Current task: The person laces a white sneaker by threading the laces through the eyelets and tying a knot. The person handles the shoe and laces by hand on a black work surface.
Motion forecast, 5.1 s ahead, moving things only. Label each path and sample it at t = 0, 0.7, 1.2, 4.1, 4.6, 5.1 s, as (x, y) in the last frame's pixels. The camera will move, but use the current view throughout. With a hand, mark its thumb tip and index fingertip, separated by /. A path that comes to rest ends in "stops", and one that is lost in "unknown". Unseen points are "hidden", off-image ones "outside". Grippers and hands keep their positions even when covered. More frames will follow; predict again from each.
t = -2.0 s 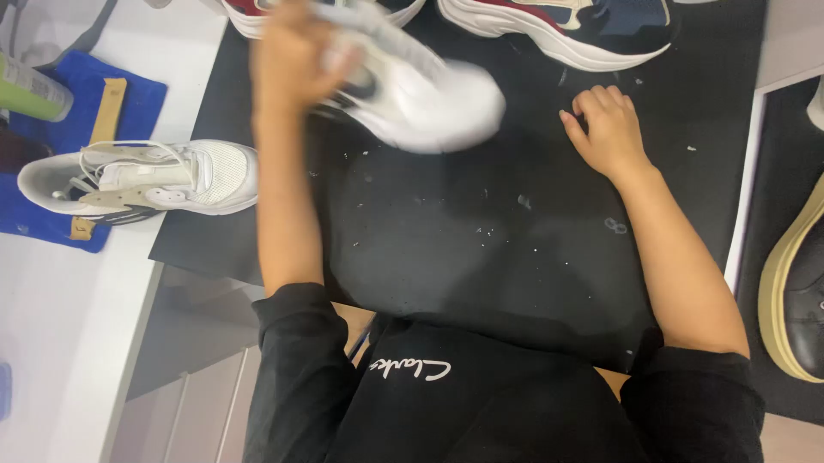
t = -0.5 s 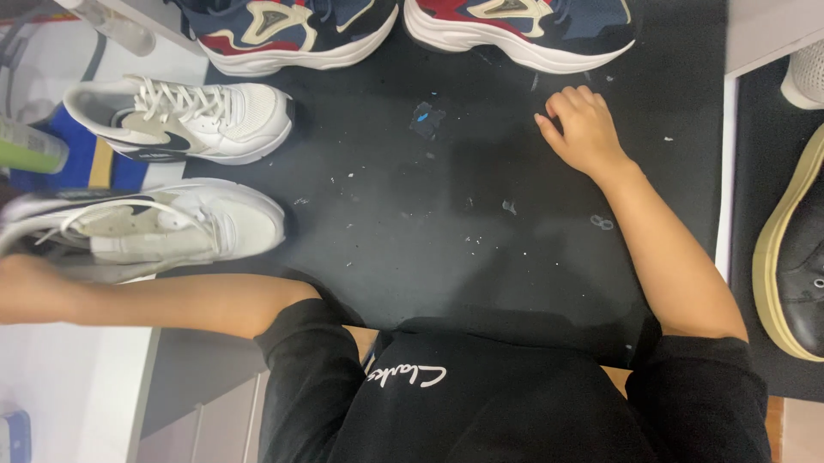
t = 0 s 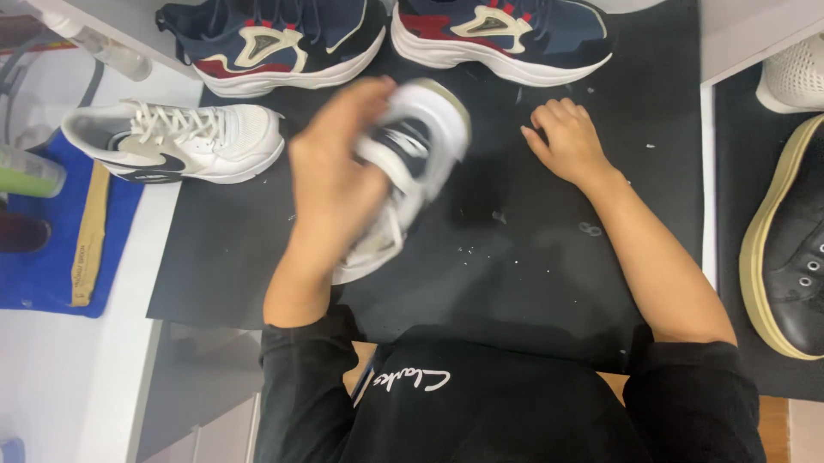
white sneaker, partly laced: (402, 177) (446, 211) (492, 192) stops
white shoelace: (238, 218) (490, 198) (515, 152) hidden hidden (493, 238)
left hand: (400, 138)/(384, 79) (431, 186)/(415, 171) (472, 171)/(450, 186) unknown
right hand: (526, 133)/(540, 131) (533, 125)/(510, 153) (565, 110)/(528, 110) unknown

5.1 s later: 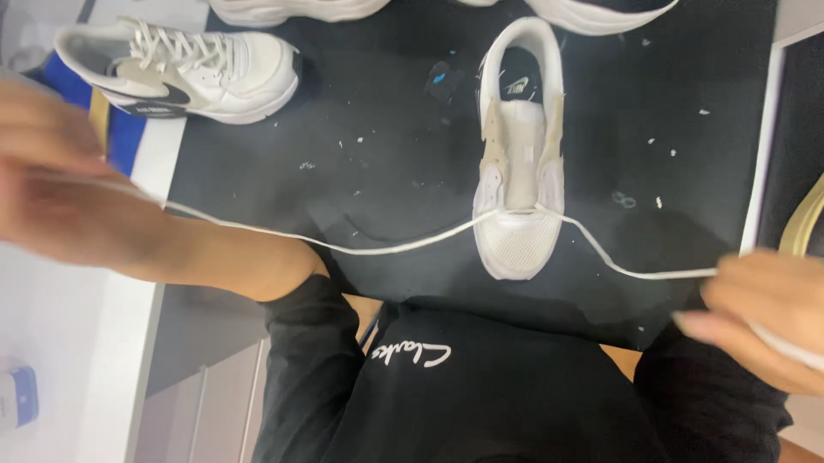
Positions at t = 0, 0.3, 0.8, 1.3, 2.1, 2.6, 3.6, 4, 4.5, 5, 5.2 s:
white shoelace: (518, 210) (526, 206) (561, 214) (536, 210) (531, 212) (529, 213) (539, 205) (536, 205) (535, 210) (541, 201) (541, 204)
left hand: (21, 172)/(88, 161) (408, 158)/(406, 145) (556, 238)/(541, 219) (516, 187)/(526, 183) (531, 196)/(521, 180) (532, 197)/(521, 180) (527, 193)/(526, 179) (530, 199)/(527, 189) (536, 197)/(528, 189) (527, 186)/(540, 178) (526, 189)/(540, 182)
right hand: (693, 309)/(724, 301) (664, 298)/(629, 222) (572, 198)/(555, 186) (608, 221)/(608, 215) (563, 206)/(571, 204) (554, 204)/(556, 202) (550, 201)/(599, 177) (543, 201)/(595, 182) (546, 212)/(536, 115) (550, 171)/(562, 153) (555, 162)/(563, 153)

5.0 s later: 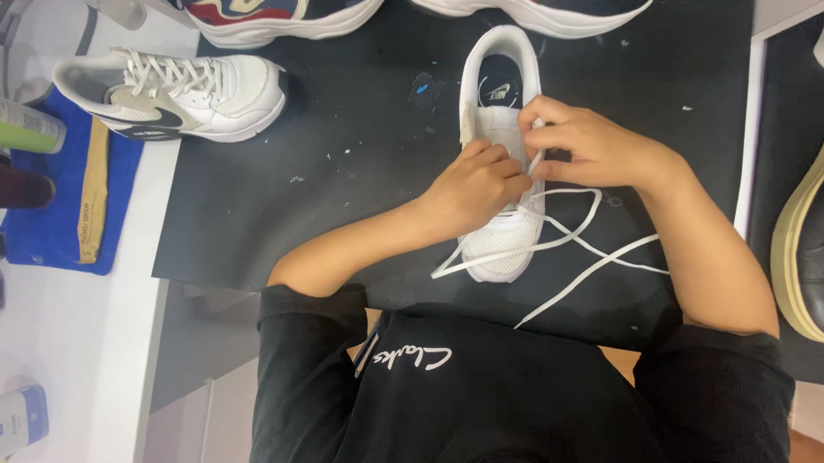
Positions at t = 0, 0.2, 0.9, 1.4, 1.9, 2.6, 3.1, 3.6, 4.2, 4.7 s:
white sneaker, partly laced: (501, 154) (498, 157) (498, 156) (544, 176) (501, 164) (502, 169) (500, 170) stops
white shoelace: (524, 208) (524, 211) (519, 211) (586, 206) (519, 225) (521, 221) (513, 218) (506, 217) (498, 216) (497, 223)
left hand: (510, 194)/(521, 186) (509, 197)/(521, 190) (477, 188)/(479, 189) (245, 87)/(238, 81) (512, 210)/(526, 187) (508, 198)/(508, 183) (412, 98)/(420, 86) unknown
right hand: (530, 179)/(541, 160) (534, 170)/(542, 161) (545, 166)/(545, 159) (543, 153)/(545, 151) (551, 133)/(527, 153) (542, 141)/(531, 153) (529, 167)/(547, 157) (531, 167)/(541, 158) (503, 212)/(517, 168) (520, 234)/(524, 230)

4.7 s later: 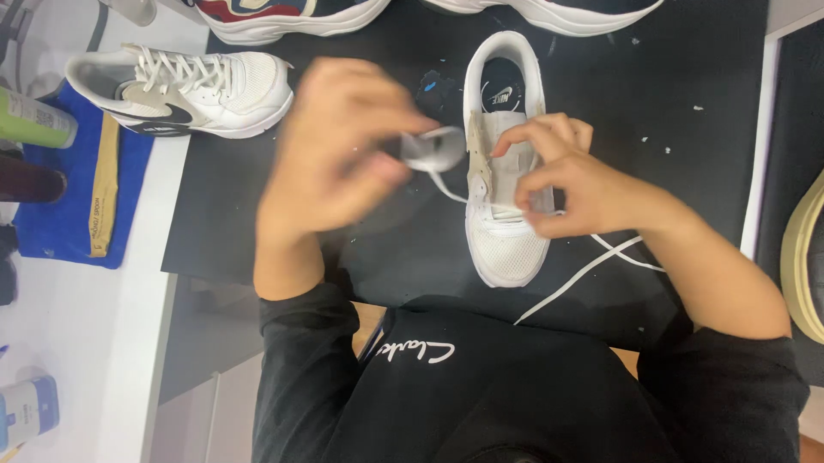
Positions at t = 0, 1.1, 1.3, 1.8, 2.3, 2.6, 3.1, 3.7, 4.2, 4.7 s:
white shoelace: (507, 211) (529, 204) (524, 213) (515, 199) (530, 219) (524, 216) (530, 202) (521, 212) stops
left hand: (398, 157)/(407, 134) (520, 216)/(519, 203) (515, 216)/(529, 206) (472, 131)/(475, 115) (527, 234)/(529, 229) (505, 243)/(497, 231) (529, 195)/(548, 190) (521, 189)/(510, 185) (501, 209)/(495, 200) (492, 214)/(484, 205)
right hand: (530, 224)/(535, 220) (576, 172)/(583, 140) (537, 222)/(536, 213) (549, 230)/(539, 225) (695, 184)/(672, 194) (709, 136)/(675, 150) (536, 180)/(568, 198) (535, 207)/(535, 165) (574, 196)/(576, 184) (538, 217)/(548, 179)

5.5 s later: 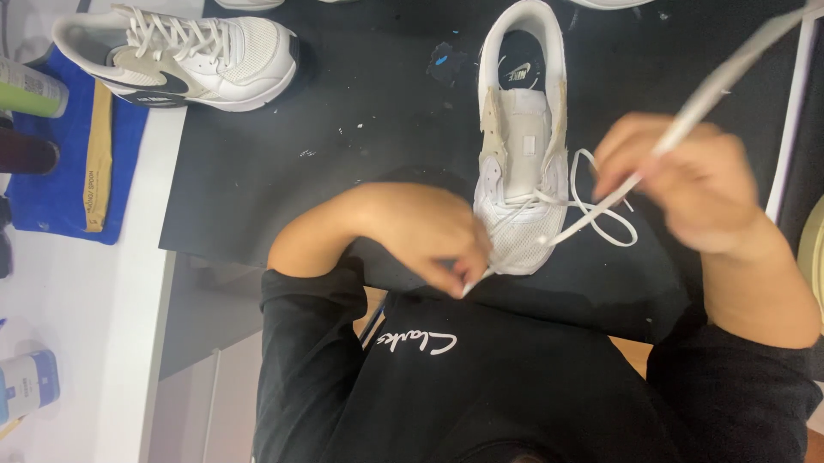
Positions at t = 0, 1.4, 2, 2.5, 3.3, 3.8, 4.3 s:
white shoelace: (534, 203) (500, 206) (494, 205) (501, 201) (490, 210) stops
left hand: (450, 304)/(457, 291) (477, 197)/(461, 197) (466, 199)/(463, 200) (465, 206)/(464, 206) (480, 202)/(501, 158) (462, 215)/(507, 156) (476, 209)/(503, 158)
right hand: (650, 163)/(612, 188) (511, 202)/(501, 188) (502, 199)/(500, 192) (496, 198)/(500, 192) (492, 202)/(495, 194) (496, 204)/(500, 198) (496, 204)/(503, 199)

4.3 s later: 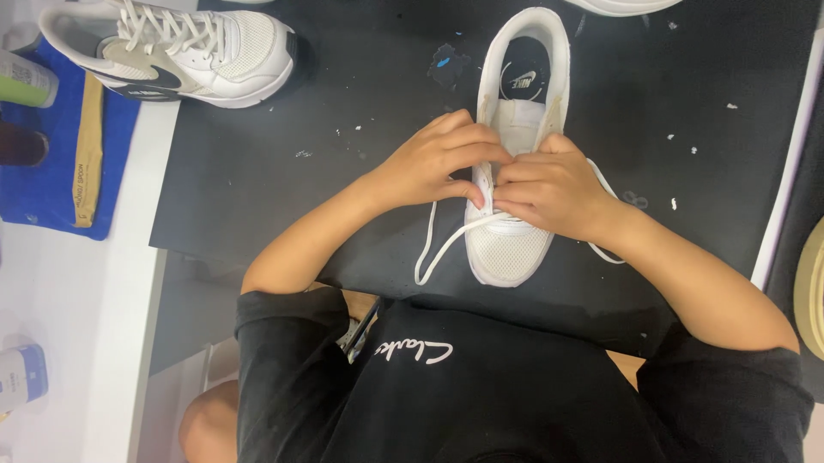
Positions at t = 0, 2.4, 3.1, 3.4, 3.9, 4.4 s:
white shoelace: (492, 216) hidden (538, 216) stops
left hand: (477, 212)/(506, 161) (480, 184)/(475, 173) (492, 192)/(519, 175) (507, 231)/(523, 190) (501, 236)/(523, 190) (500, 230)/(522, 186)

